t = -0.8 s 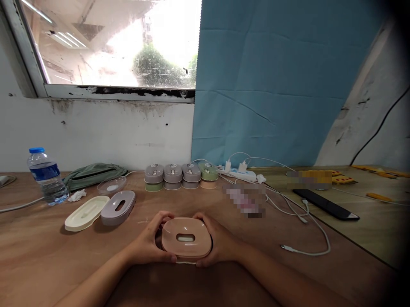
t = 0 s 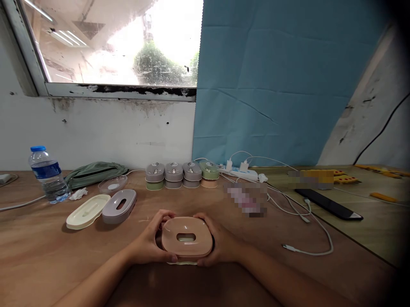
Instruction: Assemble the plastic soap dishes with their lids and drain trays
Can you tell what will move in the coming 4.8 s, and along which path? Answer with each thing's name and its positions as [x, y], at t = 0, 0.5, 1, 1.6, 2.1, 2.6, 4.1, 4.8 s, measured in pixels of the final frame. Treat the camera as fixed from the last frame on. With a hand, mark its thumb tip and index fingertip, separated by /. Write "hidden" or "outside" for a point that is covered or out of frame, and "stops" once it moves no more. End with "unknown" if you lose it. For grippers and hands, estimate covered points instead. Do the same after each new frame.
clear lid with sticker: [113, 184] [113, 184] [113, 184] [113, 184] [118, 184] [118, 183] [185, 231] [186, 234]
left hand: [175, 261]/[174, 217] [175, 259]/[173, 216] [175, 259]/[175, 219] [163, 226]/[166, 205] [108, 193]/[116, 182] [112, 186]/[115, 180] [162, 215]/[161, 216] [127, 207]/[120, 196]
right hand: [202, 268]/[194, 220] [201, 267]/[193, 220] [201, 268]/[192, 222] [203, 269]/[190, 221] [204, 268]/[191, 222] [205, 268]/[191, 221] [204, 256]/[199, 216] [207, 262]/[196, 223]

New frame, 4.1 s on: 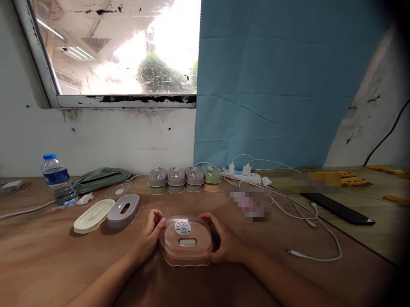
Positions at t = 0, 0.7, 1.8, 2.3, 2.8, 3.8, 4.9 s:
pink slotted soap dish: [188, 244] [188, 244] [206, 207] [188, 221] [164, 213] [132, 203] [138, 184]
clear lid with sticker: [186, 234] [187, 237] [208, 202] [188, 217] [161, 208] [131, 197] [138, 181]
gray slotted soap dish: [124, 211] [126, 207] [192, 237] [191, 235] [190, 233] [182, 225] [182, 225]
left hand: [164, 219]/[163, 219] [131, 211]/[124, 200] [182, 257]/[190, 236] [184, 250]/[175, 208] unknown
right hand: [206, 261]/[200, 220] [209, 266]/[197, 227] [212, 226]/[220, 204] [193, 254]/[205, 217] [205, 248]/[200, 209] [209, 247]/[198, 239] [206, 235]/[196, 228]

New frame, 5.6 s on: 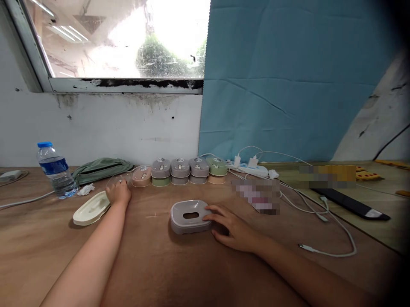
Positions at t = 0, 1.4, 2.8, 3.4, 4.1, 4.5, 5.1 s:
gray slotted soap dish: [191, 217] [201, 230] [199, 229] [198, 232] stops
cream drain tray: [92, 208] hidden [198, 229] stops
clear lid with sticker: [119, 182] [113, 185] [113, 185] [113, 185] [112, 185] [119, 185] [174, 191]
right hand: [216, 232]/[202, 220] [219, 252]/[206, 211] [214, 250]/[204, 209] [216, 255]/[204, 209] stops

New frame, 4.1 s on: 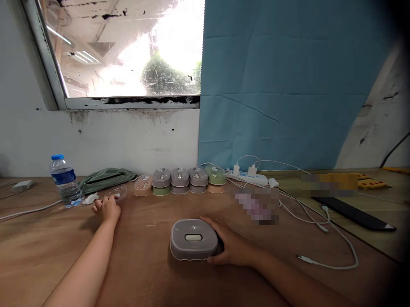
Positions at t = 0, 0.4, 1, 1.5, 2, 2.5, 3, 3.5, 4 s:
clear lid with sticker: [115, 194] [121, 194] [167, 200] [191, 226] [192, 230] [194, 233] [195, 235] [194, 235] [191, 234]
left hand: [113, 205]/[117, 200] [125, 201]/[122, 197] [156, 210]/[152, 203] [172, 221]/[174, 212] [176, 224]/[174, 215] [180, 236]/[178, 227] [181, 240]/[182, 221] [182, 259]/[186, 225] [181, 257]/[183, 225]
right hand: [212, 266]/[202, 219] [213, 265]/[201, 219] [212, 265]/[202, 217] [211, 252]/[211, 206] [211, 244]/[207, 216] [213, 242]/[208, 219] [217, 255]/[208, 221] [216, 258]/[209, 222] [212, 259]/[207, 223]

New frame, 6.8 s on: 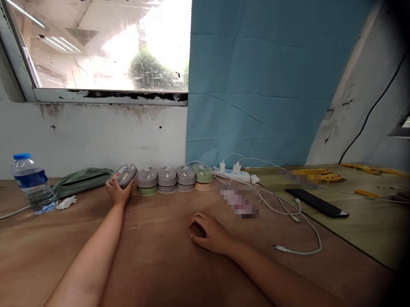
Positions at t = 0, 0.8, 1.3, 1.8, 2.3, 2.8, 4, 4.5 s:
left hand: [132, 181]/[118, 174] [136, 185]/[123, 173] [135, 186]/[124, 173] [136, 186]/[123, 173] [136, 186]/[121, 174] [128, 186]/[114, 183] [146, 229]/[141, 236] [147, 229]/[141, 237]
right hand: [193, 236]/[191, 229] [193, 236]/[191, 229] [193, 236]/[191, 229] [194, 236]/[191, 229] [193, 235]/[191, 229] [194, 236]/[191, 229] [212, 211]/[218, 215] [211, 212]/[217, 215]

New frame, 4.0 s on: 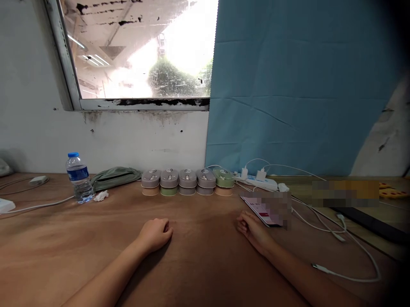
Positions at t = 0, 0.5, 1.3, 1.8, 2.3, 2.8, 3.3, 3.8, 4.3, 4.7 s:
gray slotted soap dish: [151, 179] [151, 179] [151, 179] [151, 179] [152, 179] [158, 184] [211, 234] [209, 239] stops
clear lid with sticker: [151, 175] [151, 175] [151, 175] [152, 175] [153, 175] [158, 180] [211, 225] [207, 226] [135, 183] [125, 194]
left hand: [171, 227]/[166, 234] [172, 228]/[166, 234] [171, 228]/[166, 233] [156, 189]/[146, 178] [156, 185]/[148, 175] [156, 197]/[144, 184] [193, 252]/[194, 221] [193, 237]/[195, 216] [121, 190]/[136, 185] [115, 192]/[118, 195]
right hand: [238, 217]/[244, 222] [237, 218]/[244, 222] [235, 217]/[242, 222] [233, 217]/[241, 223] [234, 219]/[241, 223] [231, 220]/[239, 223] [229, 249]/[218, 211] [225, 256]/[216, 215] [225, 256]/[216, 216] [227, 259]/[216, 219]

